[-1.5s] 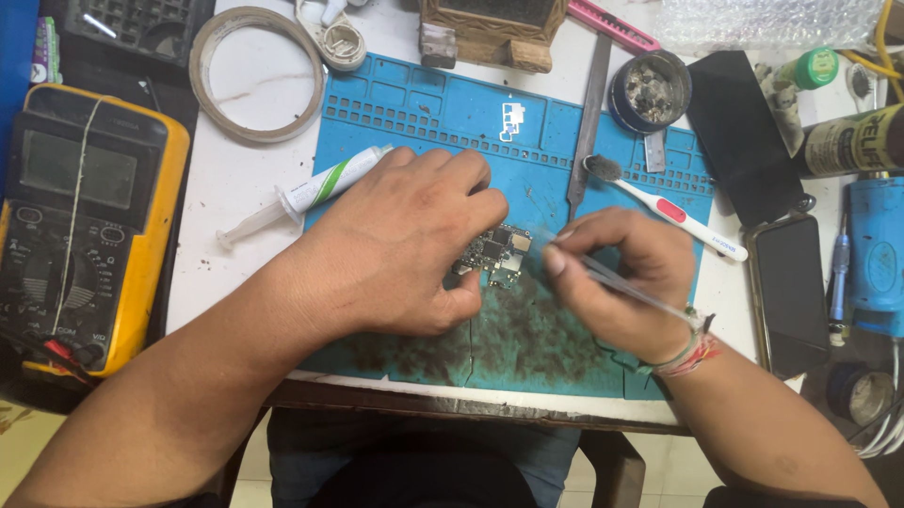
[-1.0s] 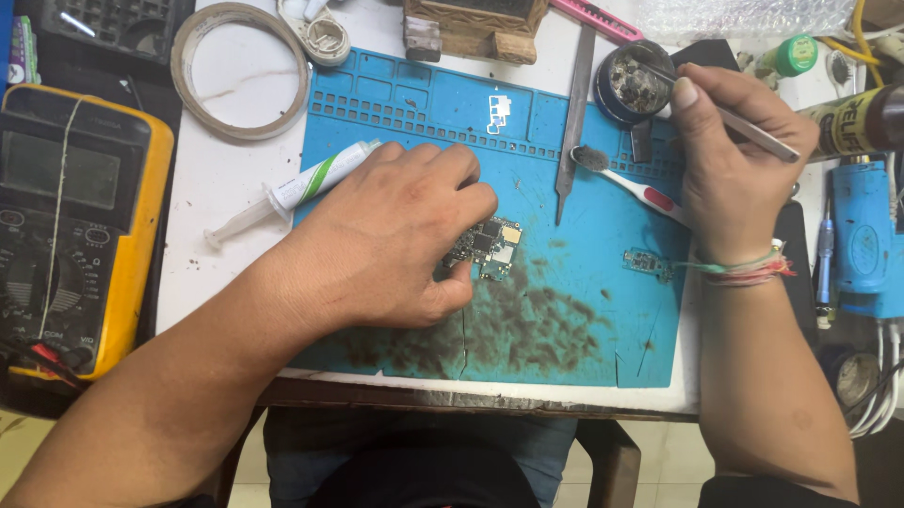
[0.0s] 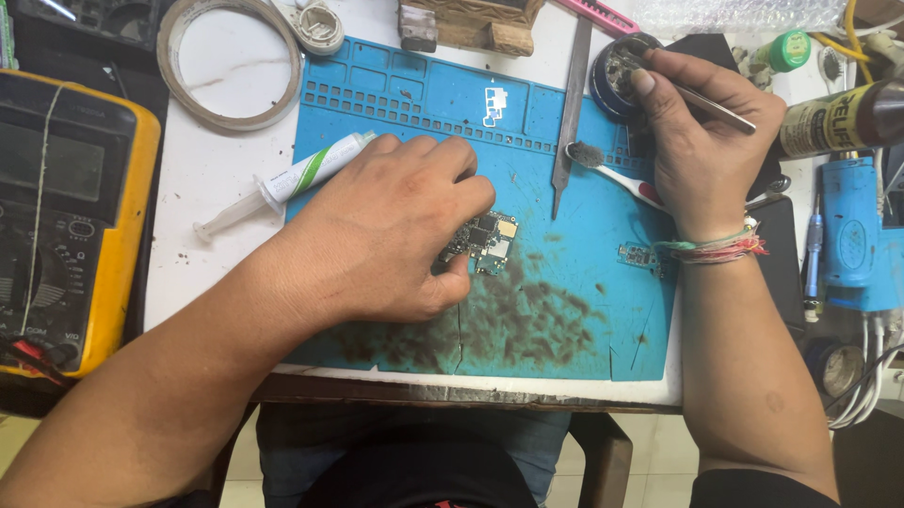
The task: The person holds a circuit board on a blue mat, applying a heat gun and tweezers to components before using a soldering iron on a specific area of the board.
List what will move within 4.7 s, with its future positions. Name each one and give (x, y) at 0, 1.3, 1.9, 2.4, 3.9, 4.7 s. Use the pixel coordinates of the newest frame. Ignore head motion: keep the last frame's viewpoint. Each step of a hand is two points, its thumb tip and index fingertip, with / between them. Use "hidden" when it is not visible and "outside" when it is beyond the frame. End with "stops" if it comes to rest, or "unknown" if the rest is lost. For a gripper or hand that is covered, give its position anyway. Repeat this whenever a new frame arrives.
metal tweezers: (688, 95) (612, 253) (588, 230) (579, 241) stops
right hand: (642, 84)/(653, 60) (573, 270)/(568, 238) (564, 246)/(560, 230) (548, 252)/(544, 239) (551, 251)/(554, 244) (551, 252)/(552, 242)

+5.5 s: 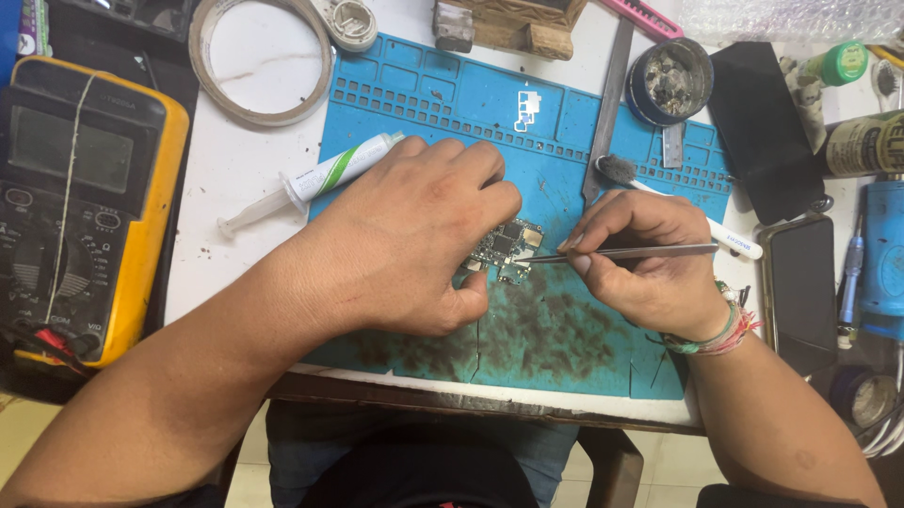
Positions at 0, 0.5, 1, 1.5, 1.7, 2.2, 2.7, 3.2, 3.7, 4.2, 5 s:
metal tweezers: (619, 254) (614, 254) (610, 254) (605, 259) (601, 262) (600, 264) (600, 269) (595, 290) (565, 329) (613, 239) (599, 295)
right hand: (583, 258)/(587, 251) (581, 259)/(584, 251) (576, 259)/(580, 250) (572, 270)/(570, 260) (569, 273)/(568, 262) (568, 274)/(570, 267) (568, 279)/(570, 272) (560, 291)/(565, 286) (535, 314)/(543, 307) (584, 216)/(593, 206) (548, 284)/(554, 277)

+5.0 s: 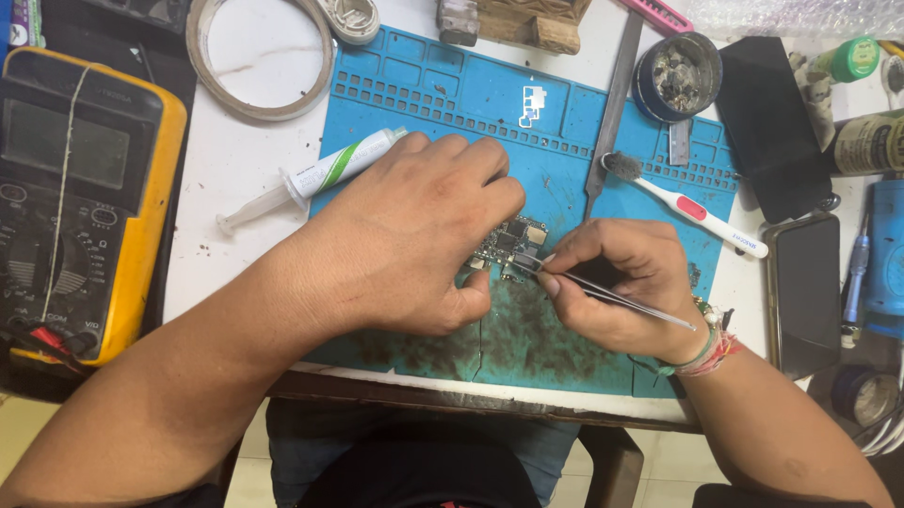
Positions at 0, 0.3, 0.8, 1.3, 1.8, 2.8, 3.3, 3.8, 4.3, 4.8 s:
metal tweezers: (602, 294) (594, 294) (598, 298) (597, 295) (595, 294) (592, 305) (584, 309) (619, 271) (604, 241) (609, 293)
right hand: (551, 282)/(557, 275) (546, 284)/(551, 277) (550, 284)/(554, 275) (545, 286)/(554, 273) (546, 283)/(550, 273) (557, 299)/(551, 281) (551, 296)/(545, 284) (567, 262)/(576, 251) (558, 234)/(562, 215) (568, 282)/(577, 260)

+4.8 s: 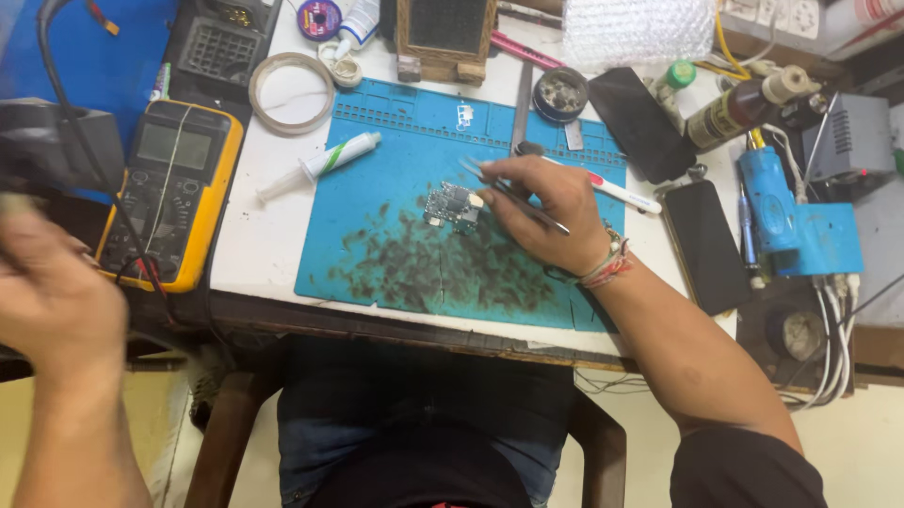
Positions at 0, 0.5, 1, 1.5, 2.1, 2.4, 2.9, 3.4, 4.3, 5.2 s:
metal tweezers: (516, 198) (538, 194) (563, 190) (589, 186) (542, 199) (534, 199) (532, 202) (533, 204) (533, 208) (508, 191)
black and yellow heat gun: (17, 190) (486, 291) (528, 242) (358, 83) (347, 62) (346, 56) stops
left hand: (43, 236)/(67, 251) (411, 343)/(390, 295) (482, 358)/(429, 258) (273, 6)/(320, 54) (332, 14)/(341, 44) (353, 12)/(377, 41) (391, 25)/(380, 57) (394, 33)/(386, 74) (401, 42)/(383, 77) (414, 53)/(388, 86)
right hand: (489, 196)/(487, 173) (465, 336)/(452, 337) (494, 271)/(498, 246) (582, 180)/(576, 144) (510, 211)/(501, 193) (506, 213)/(500, 197) (503, 216)/(497, 202) (504, 218)/(494, 201) (509, 222)/(495, 206) (489, 229)/(485, 174)

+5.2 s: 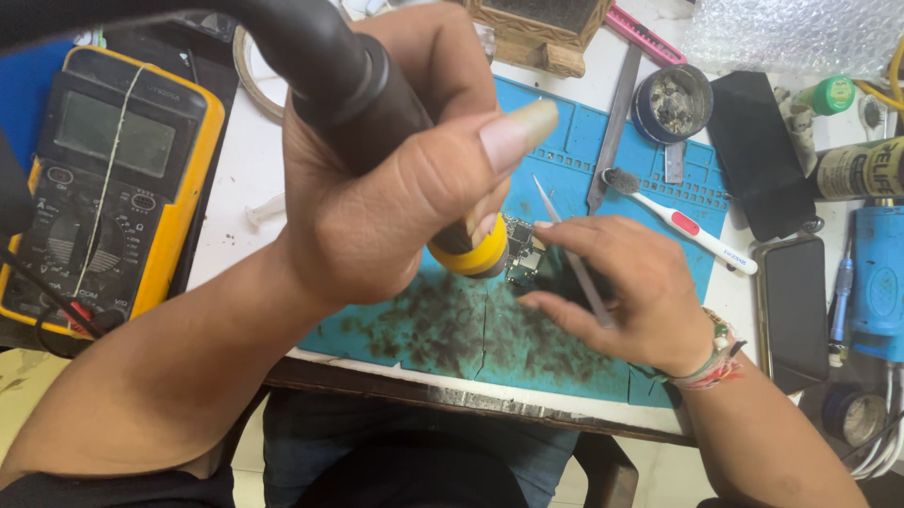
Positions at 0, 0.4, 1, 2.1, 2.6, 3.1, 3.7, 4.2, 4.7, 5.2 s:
metal tweezers: (573, 254) (586, 297) (595, 250) (594, 250) (600, 251) (597, 251) (601, 269) (600, 271) (609, 271) (603, 281)
black and yellow heat gun: (410, 169) (466, 218) (408, 148) (415, 159) (415, 161) (410, 150) (415, 142) (416, 142) (417, 146) (420, 159)
left hand: (519, 136)/(460, 180) (569, 271)/(507, 263) (526, 150)/(468, 189) (532, 173)/(471, 205) (529, 181)/(467, 212) (528, 165)/(469, 202) (524, 149)/(471, 189) (534, 154)/(477, 194) (534, 162)/(477, 200) (535, 167)/(480, 205)
right hand: (539, 294)/(547, 230) (538, 285)/(547, 241) (566, 250)/(561, 221) (567, 261)/(577, 234) (571, 260)/(574, 235) (566, 265)/(563, 237) (566, 275)/(559, 258) (567, 278)/(560, 260) (566, 273)/(574, 255) (560, 280)/(568, 261)

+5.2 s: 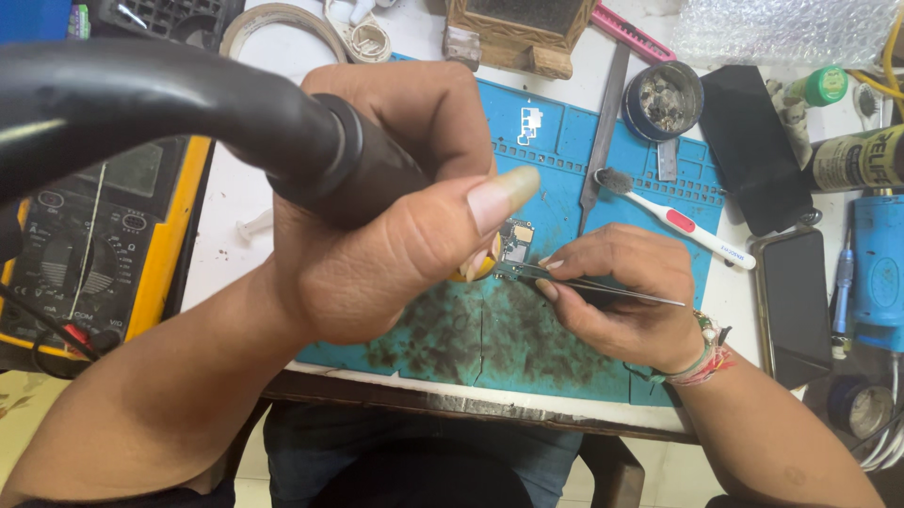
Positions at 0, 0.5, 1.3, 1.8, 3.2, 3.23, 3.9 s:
metal tweezers: (593, 286) (590, 286) (587, 286) (586, 286) (634, 231) (636, 232) (603, 270)
black and yellow heat gun: (388, 183) (380, 165) (387, 170) (385, 169) (253, 391) (222, 418) outside
left hand: (504, 187)/(452, 225) (500, 173)/(450, 214) (500, 168)/(448, 219) (500, 171)/(453, 218) (85, 489)/(178, 398) (68, 496)/(157, 400) outside/(9, 268)
right hand: (551, 286)/(558, 268) (552, 288)/(553, 269) (550, 286)/(551, 270) (549, 286)/(550, 270) (592, 229)/(604, 215) (591, 230)/(603, 216) (567, 273)/(577, 260)

